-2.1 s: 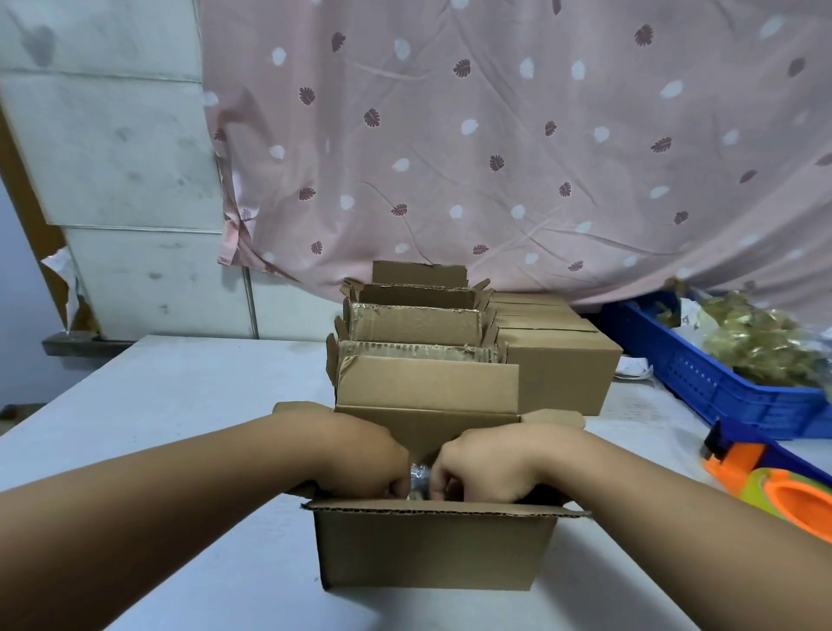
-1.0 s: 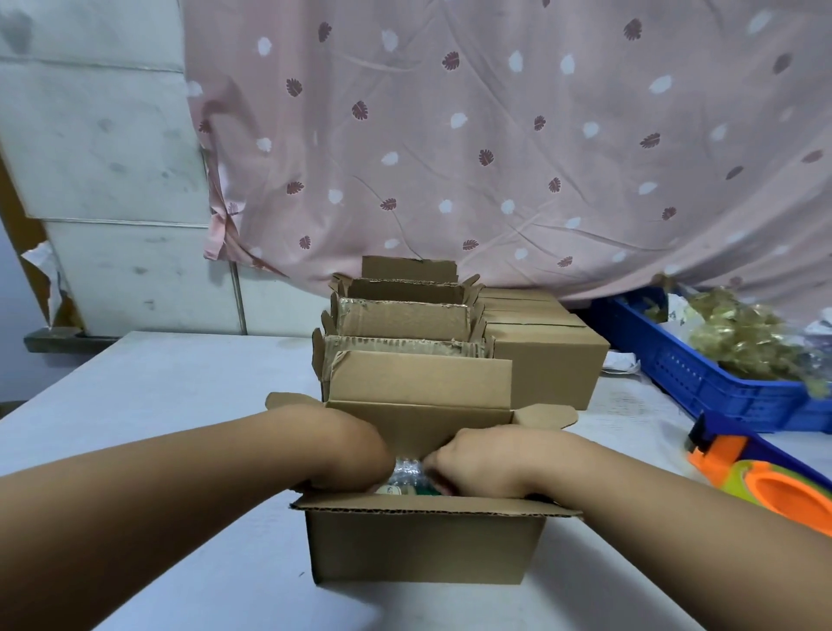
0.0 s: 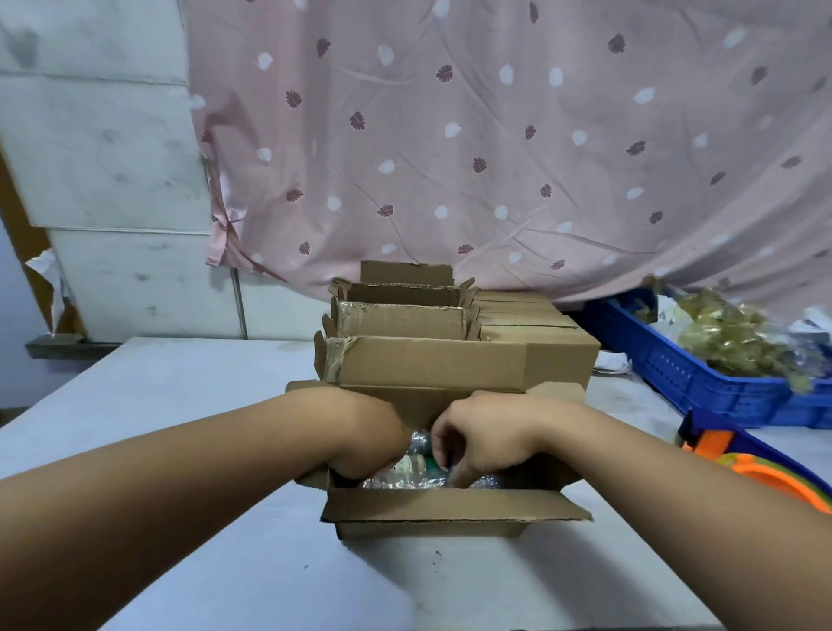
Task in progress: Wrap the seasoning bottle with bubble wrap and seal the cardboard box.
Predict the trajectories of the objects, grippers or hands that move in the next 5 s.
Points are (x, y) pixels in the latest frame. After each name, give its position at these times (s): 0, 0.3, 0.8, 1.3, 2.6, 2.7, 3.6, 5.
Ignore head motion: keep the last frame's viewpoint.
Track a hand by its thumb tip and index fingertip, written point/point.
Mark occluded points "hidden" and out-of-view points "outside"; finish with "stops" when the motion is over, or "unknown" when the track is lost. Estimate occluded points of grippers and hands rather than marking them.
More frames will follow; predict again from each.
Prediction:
bubble-wrapped seasoning bottle: (421, 467) (435, 468) (438, 467) (437, 467) hidden hidden hidden hidden
left hand: (369, 452)/(371, 461) (379, 445)/(382, 468) (373, 463)/(392, 506) (382, 467)/(392, 490) (221, 416)/(278, 398) (226, 426)/(287, 406) (337, 437)/(362, 440) (329, 453)/(349, 383)
right hand: (444, 483)/(439, 467) (452, 473)/(448, 466) (497, 486)/(478, 508) (498, 505)/(482, 497) (582, 386)/(563, 381) (577, 393)/(545, 385) (524, 428)/(491, 424) (512, 448)/(499, 396)

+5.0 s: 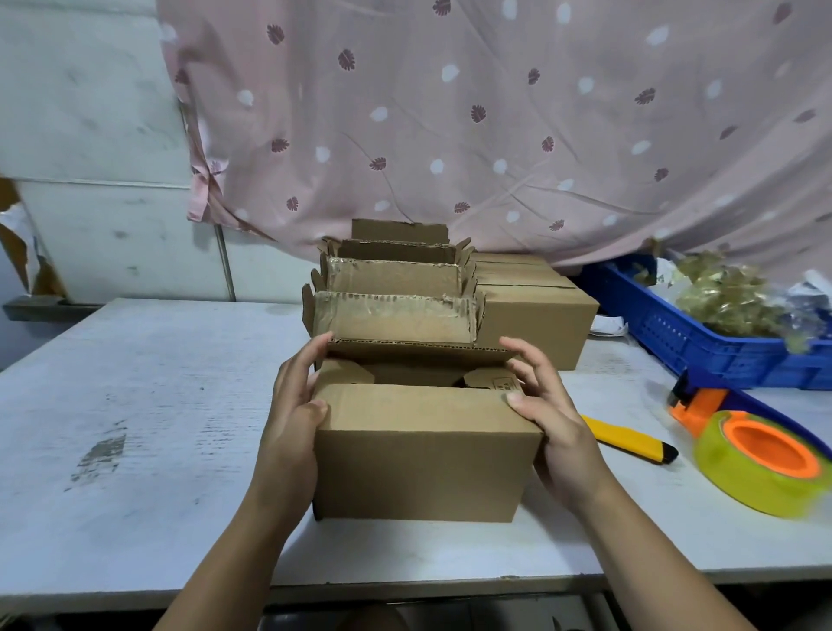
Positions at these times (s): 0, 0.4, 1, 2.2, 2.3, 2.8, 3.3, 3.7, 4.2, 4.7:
brown cardboard box: (424, 440) (426, 442) (427, 437) (423, 437) (425, 437) (505, 440) (552, 449) (559, 448) (561, 449) (544, 439)
blue and orange tape dispenser: (751, 445) (751, 445) (751, 445) (751, 445) (751, 445) (751, 445) (751, 445) (741, 450) (768, 411) (690, 363)
left hand: (319, 406)/(339, 336) (319, 401)/(374, 375) (328, 408)/(381, 381) (324, 394)/(376, 367) (326, 397)/(379, 372) (444, 393)/(460, 382) (473, 395)/(498, 386) (474, 395)/(512, 382) (475, 393)/(512, 380) (445, 386)/(472, 369)
right hand: (507, 401)/(496, 349) (518, 402)/(488, 387) (510, 391)/(484, 371) (492, 410)/(474, 374) (491, 410)/(473, 371) (571, 416)/(549, 393) (761, 427)/(755, 367) (754, 449)/(758, 437) (749, 417)/(724, 425) (674, 373)/(625, 350)

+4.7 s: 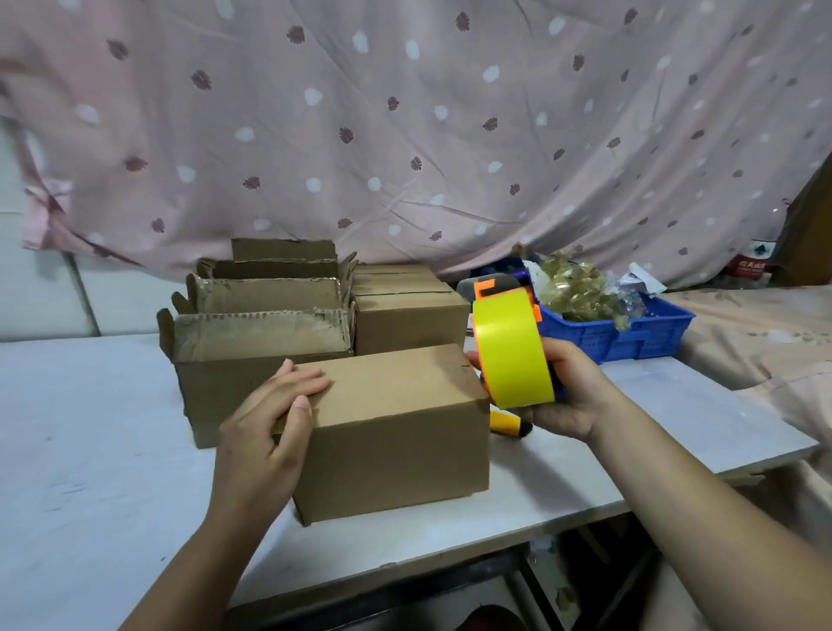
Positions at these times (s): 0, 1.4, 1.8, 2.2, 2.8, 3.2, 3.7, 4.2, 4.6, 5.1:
brown cardboard box: (390, 427) (324, 450) (324, 450) (324, 450) (317, 448) (322, 448) (325, 448) (324, 448) (326, 448) (319, 451)
blue and orange tape dispenser: (511, 345) (351, 316) (346, 311) (356, 307) (327, 329) (299, 336) (293, 330) (311, 324) (318, 324) (321, 326)
left hand: (301, 392)/(332, 373) (330, 293)/(322, 294) (229, 314)/(253, 293) (229, 328)/(252, 305) (200, 346)/(234, 324) (203, 372)/(237, 353) (211, 378)/(242, 361) (229, 390)/(250, 367) (190, 417)/(217, 389) (235, 410)/(217, 363)
right hand: (510, 355)/(479, 341) (367, 333)/(368, 251) (368, 334)/(365, 250) (369, 321)/(362, 241) (341, 352)/(334, 251) (309, 330)/(315, 261) (324, 326)/(331, 260) (343, 335)/(372, 266) (357, 333)/(377, 270) (360, 333)/(376, 276)

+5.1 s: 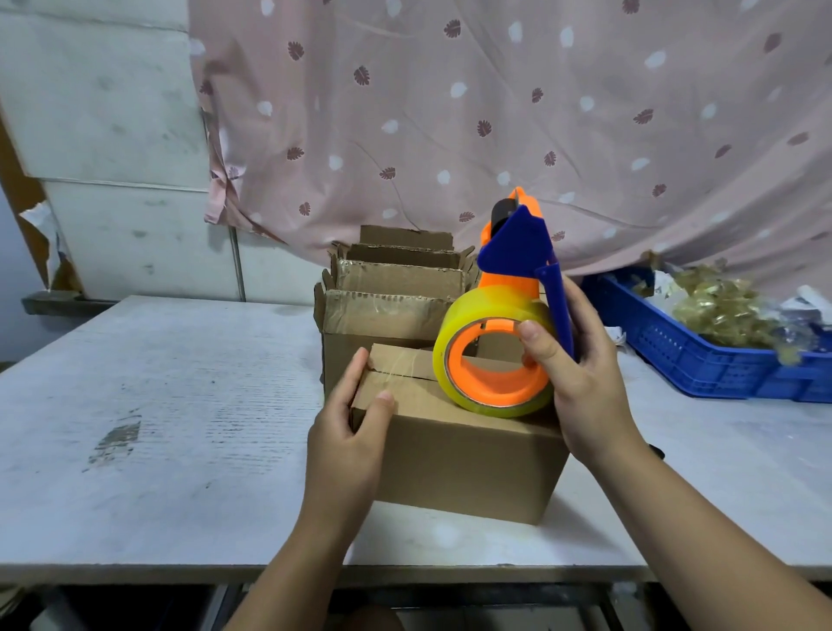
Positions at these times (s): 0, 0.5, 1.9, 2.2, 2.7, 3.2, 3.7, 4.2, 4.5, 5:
brown cardboard box: (458, 438) (460, 440) (482, 437) (483, 438) (485, 440) (459, 443) (349, 432) stops
blue and orange tape dispenser: (504, 315) (508, 316) (637, 368) (653, 384) (647, 425) (597, 431) (500, 420) (507, 413) (527, 402) (554, 406)
left hand: (382, 384)/(367, 338) (427, 380)/(377, 303) (507, 423)/(473, 326) (505, 423)/(473, 333) (512, 423)/(480, 342) (512, 429)/(512, 359) (470, 465)/(458, 351) (455, 468)/(469, 362) (447, 468)/(487, 382) (443, 468)/(481, 384)
right hand: (520, 328)/(541, 271) (523, 332)/(546, 271) (656, 370)/(619, 292) (655, 397)/(619, 313) (661, 436)/(632, 360) (601, 437)/(584, 373) (500, 424)/(497, 387) (504, 426)/(500, 380) (530, 428)/(525, 360) (553, 430)/(545, 360)

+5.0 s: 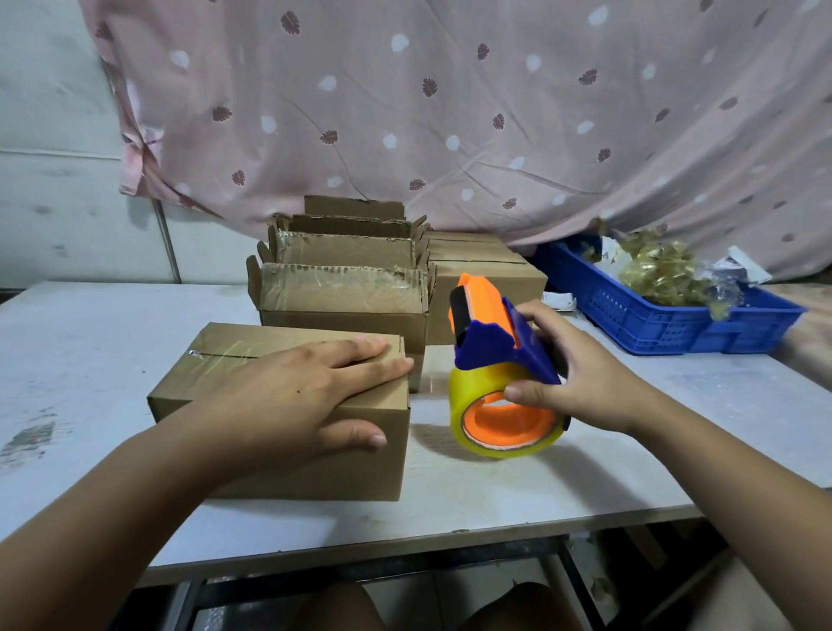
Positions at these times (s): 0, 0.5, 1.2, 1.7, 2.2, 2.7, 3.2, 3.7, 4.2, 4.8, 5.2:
blue and orange tape dispenser: (502, 370) (526, 392) (526, 403) (515, 367) (514, 355) (532, 405) (551, 462) (571, 469) (593, 437) (628, 441) (613, 439)
left hand: (386, 441)/(427, 352) (387, 439)/(423, 348) (391, 442)/(421, 349) (435, 440)/(384, 389) (403, 402)/(399, 387) (429, 425)/(396, 411) (460, 431)/(396, 412) (449, 402)/(401, 416) (417, 400)/(401, 402) (479, 372)/(463, 357) (560, 393)/(559, 384)
right hand: (499, 393)/(493, 325) (518, 428)/(491, 336) (493, 408)/(449, 333) (462, 373)/(407, 336) (466, 362)/(416, 342) (501, 400)/(455, 388) (525, 436)/(508, 435) (553, 432)/(518, 442) (582, 411)/(552, 430) (630, 425)/(574, 455) (611, 388)/(595, 431)

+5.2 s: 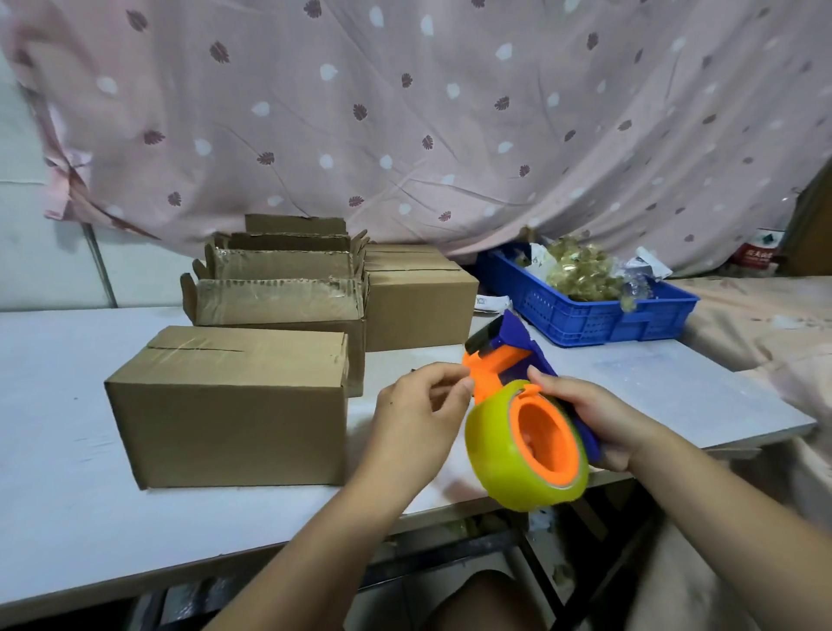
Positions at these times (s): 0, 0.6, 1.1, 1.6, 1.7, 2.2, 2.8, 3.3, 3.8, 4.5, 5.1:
blue and orange tape dispenser: (525, 416) (509, 385) (521, 397) (537, 400) (543, 399) (525, 355) (505, 326) (492, 371) (491, 342) (369, 243) outside
left hand: (477, 380)/(479, 373) (456, 359)/(432, 333) (453, 359)/(454, 356) (425, 359)/(422, 360) (425, 349)/(426, 359) (411, 253)/(408, 270) (485, 292)/(485, 301) (471, 349)/(473, 333) (470, 340)/(481, 290) (262, 288)/(279, 280) (118, 400)/(142, 396)
right hand: (522, 372)/(511, 411) (488, 413)/(519, 354) (504, 435)/(543, 361) (524, 440)/(566, 364) (528, 440)/(567, 358) (506, 414)/(527, 315) (465, 354)/(496, 277) (508, 329)/(477, 330) (492, 317)/(476, 308) (377, 248)/(396, 205) (6, 295)/outside

